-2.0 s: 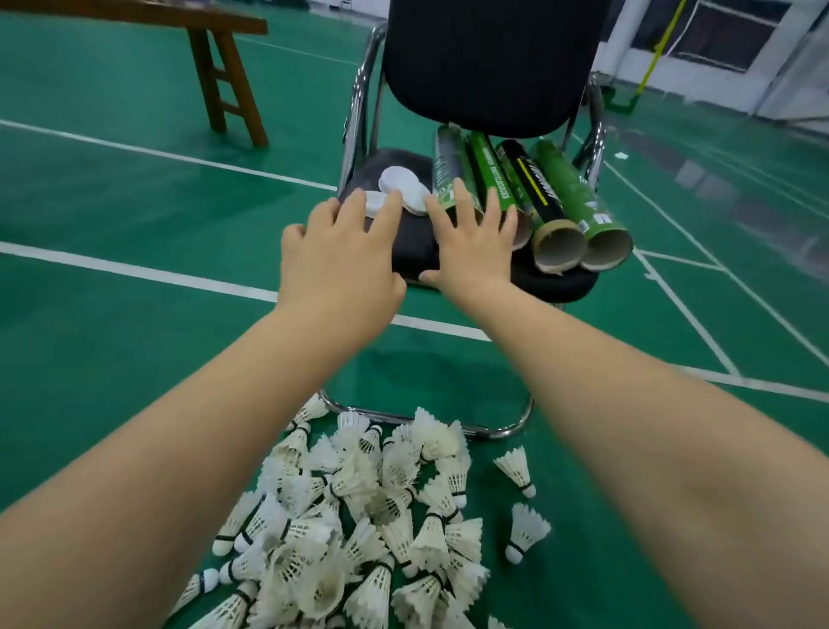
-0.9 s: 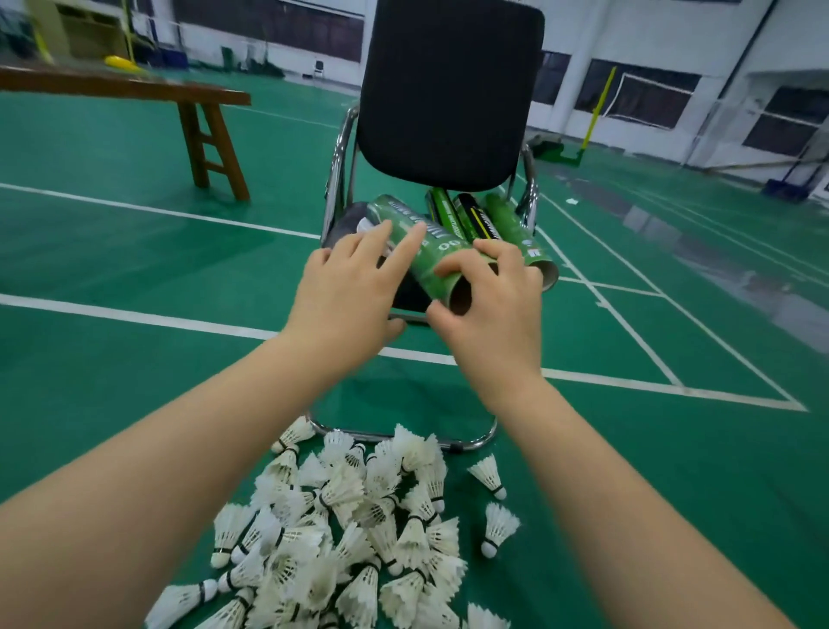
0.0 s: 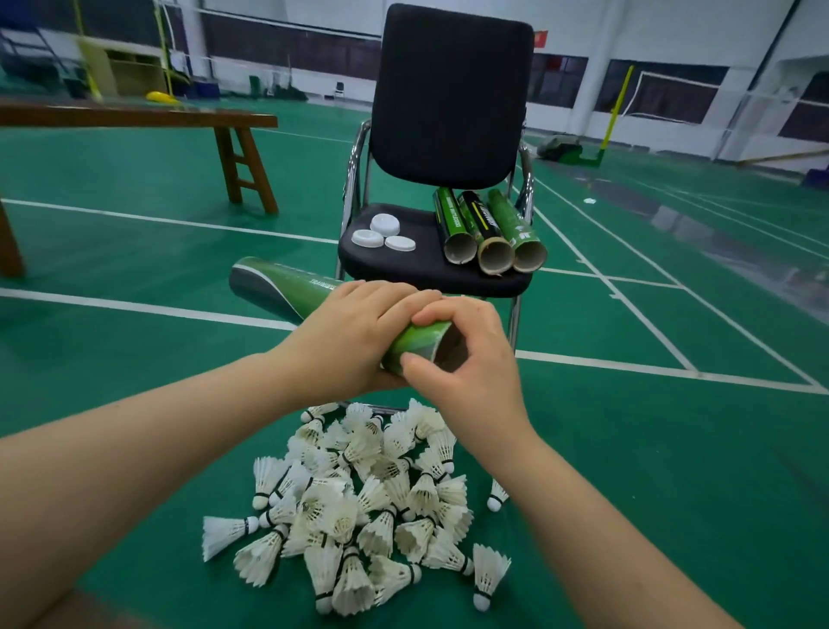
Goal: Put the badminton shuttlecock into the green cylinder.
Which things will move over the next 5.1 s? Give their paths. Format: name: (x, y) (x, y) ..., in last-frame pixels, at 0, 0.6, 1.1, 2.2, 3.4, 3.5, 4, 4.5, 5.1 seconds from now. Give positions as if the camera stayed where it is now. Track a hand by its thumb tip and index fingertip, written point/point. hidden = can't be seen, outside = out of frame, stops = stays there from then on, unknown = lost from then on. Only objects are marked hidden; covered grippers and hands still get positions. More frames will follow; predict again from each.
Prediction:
green shuttlecock tube: (347, 313) (293, 361) (327, 380) (307, 430) (277, 452) (272, 462) (285, 468) stops
white feather shuttlecock: hidden hidden hidden (407, 486) (377, 442) hidden hidden hidden hidden
white feather shuttlecock: hidden hidden hidden hidden (411, 458) (411, 458) (411, 458) (411, 471) (406, 412)
left hand: (419, 375)/(436, 294) (366, 401)/(375, 329) (375, 415)/(385, 367) (365, 460)/(377, 405) (352, 483)/(362, 419) (356, 492)/(367, 428) (345, 475)/(347, 420) (359, 479)/(359, 425) (343, 478)/(347, 433)
right hand: (405, 361)/(412, 324) (350, 377)/(367, 336) (363, 404)/(383, 360) (407, 482)/(400, 477) (338, 498)/(331, 480) (339, 509)/(337, 488) (408, 461)/(405, 456) (405, 488)/(411, 485) (422, 432)/(422, 430)

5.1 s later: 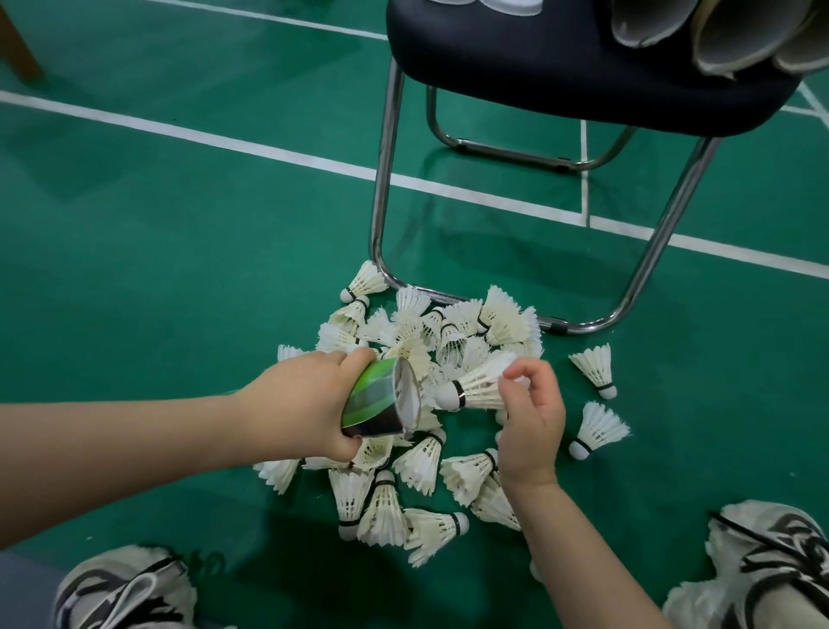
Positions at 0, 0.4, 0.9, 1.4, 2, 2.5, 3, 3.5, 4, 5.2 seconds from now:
green shuttlecock tube: (272, 418) (270, 421) (240, 432) (211, 407) (197, 413) (241, 434) (287, 434) (312, 449) (320, 457) (292, 481)
white feather shuttlecock: (477, 385) (420, 379) hidden hidden hidden hidden hidden hidden hidden hidden
white feather shuttlecock: (409, 353) (409, 353) (409, 353) (399, 353) (420, 339) (384, 365) hidden hidden hidden hidden
white feather shuttlecock: (524, 423) (524, 423) (524, 423) (524, 423) (524, 423) (524, 423) (524, 423) (526, 418) (538, 418) (432, 416)
left hand: (366, 431)/(380, 360) (370, 433)/(381, 359) (340, 448)/(350, 362) (328, 408)/(313, 321) (319, 392)/(298, 310) (363, 426)/(351, 338) (411, 441)/(404, 357) (431, 435)/(414, 349) (437, 445)/(417, 364) (415, 476)/(407, 385)
right hand: (499, 377)/(499, 380) (420, 374)/(421, 345) (310, 447)/(307, 443) (396, 359)/(402, 354) (436, 340)/(427, 357) (384, 341)/(361, 365) (409, 365)/(398, 397) (541, 401)/(535, 421) (565, 404)/(555, 418) (420, 382)/(413, 421)

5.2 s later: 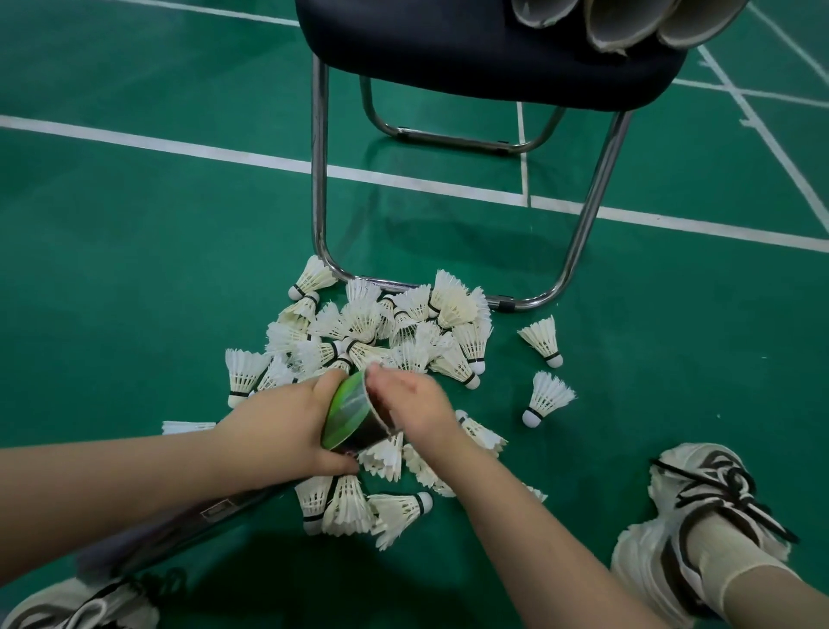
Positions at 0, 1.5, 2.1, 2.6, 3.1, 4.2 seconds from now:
green shuttlecock tube: (240, 480) (249, 447) (245, 455) (248, 462) (253, 441) (254, 452)
white feather shuttlecock: (453, 364) (448, 371) (428, 332) (395, 368) hidden hidden
white feather shuttlecock: (473, 342) (473, 342) (473, 342) (473, 342) (483, 350) (473, 361)
left hand: (366, 460)/(354, 373) (366, 424)/(348, 342) (375, 418)/(350, 345) (379, 431)/(361, 364) (379, 407)/(356, 336) (381, 416)/(356, 337)
right hand: (362, 367)/(358, 406) (457, 348)/(459, 362) (459, 312)/(451, 329) (365, 422)/(357, 414) (469, 319)/(468, 338) (487, 343)/(489, 350)

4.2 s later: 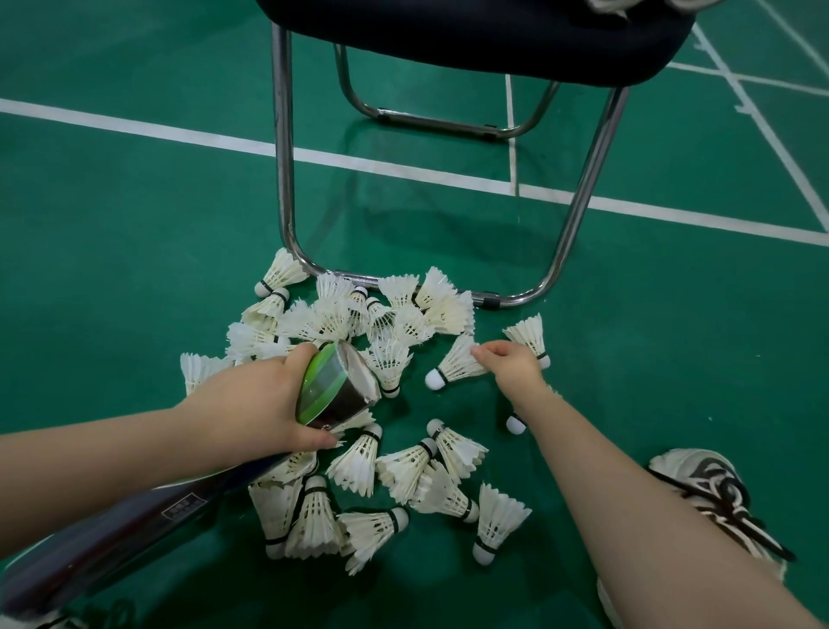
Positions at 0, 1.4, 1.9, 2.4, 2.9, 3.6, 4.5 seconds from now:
green shuttlecock tube: (194, 482) (288, 491) (281, 485) (261, 494) (209, 523) (207, 521) (195, 515)
white feather shuttlecock: (527, 338) (527, 338) (522, 325) (442, 359) hidden hidden hidden
white feather shuttlecock: (456, 449) (456, 449) (456, 449) (456, 449) (456, 449) (453, 445) (446, 373)
left hand: (346, 436)/(320, 345) (422, 458)/(397, 385) (424, 448)/(399, 369) (418, 446)/(384, 366) (388, 492)/(366, 404) (377, 472)/(345, 393) (359, 462)/(331, 384)
right hand: (469, 347)/(471, 353) (533, 340)/(520, 309) (537, 310)/(535, 316) (434, 341)/(432, 357) (361, 492)/(348, 474) (467, 448)/(468, 475) (483, 366)/(472, 402)

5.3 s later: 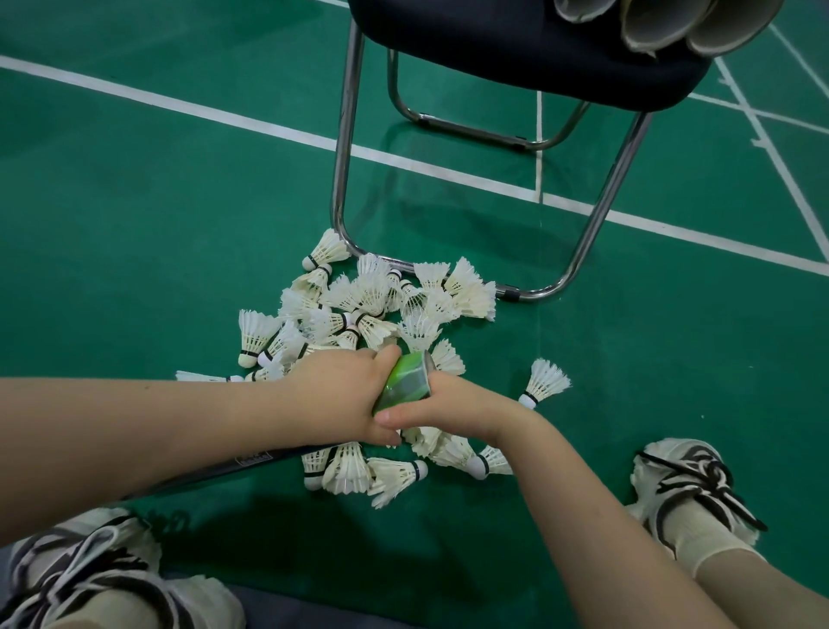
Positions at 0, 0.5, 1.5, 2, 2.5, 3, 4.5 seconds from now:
green shuttlecock tube: (266, 428) (258, 411) (258, 412) (273, 409) (268, 396) (263, 400) (241, 394)
white feather shuttlecock: (422, 438) (422, 438) (448, 323) (420, 369) (407, 336) hidden hidden
white feather shuttlecock: (385, 427) (385, 427) (385, 427) (385, 427) (385, 427) (385, 427) (379, 347)
white feather shuttlecock: (491, 462) (491, 462) (491, 462) (479, 540) (376, 524) stops
left hand: (402, 429)/(390, 355) (375, 406)/(361, 331) (375, 405)/(358, 336) (392, 416)/(386, 333) (384, 378)/(376, 311) (381, 405)/(375, 333) (351, 389)/(337, 318)
right hand: (373, 418)/(368, 417) (414, 394)/(426, 380) (466, 313)/(463, 309) (400, 350)/(421, 331) (371, 370)/(375, 360) (341, 408)/(349, 402) (386, 328)/(367, 321)

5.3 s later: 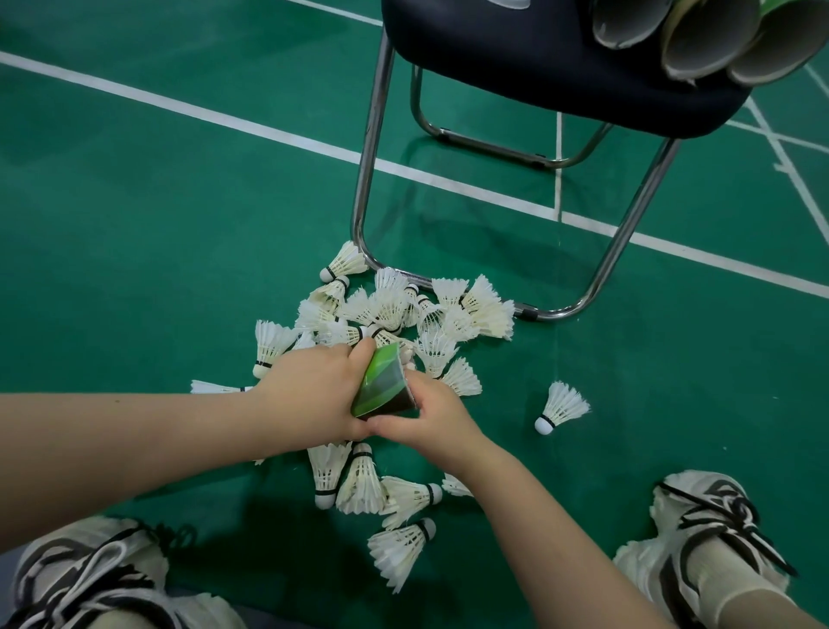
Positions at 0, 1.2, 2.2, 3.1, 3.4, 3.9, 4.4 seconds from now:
green shuttlecock tube: (272, 412) (226, 422) (244, 420) (233, 413) (219, 414) (201, 393) (204, 396)
white feather shuttlecock: (361, 481) (355, 481) (381, 382) (357, 376) hidden hidden hidden
left hand: (386, 412)/(372, 339) (337, 422)/(332, 345) (350, 427)/(341, 350) (337, 411)/(327, 338) (324, 425)/(328, 353) (301, 400)/(297, 330) (297, 405)/(287, 340)
right hand: (365, 423)/(363, 401) (369, 489)/(359, 451) (379, 364)/(381, 350) (318, 406)/(317, 404) (300, 446)/(290, 421) (367, 362)/(354, 370) (348, 429)/(349, 422)

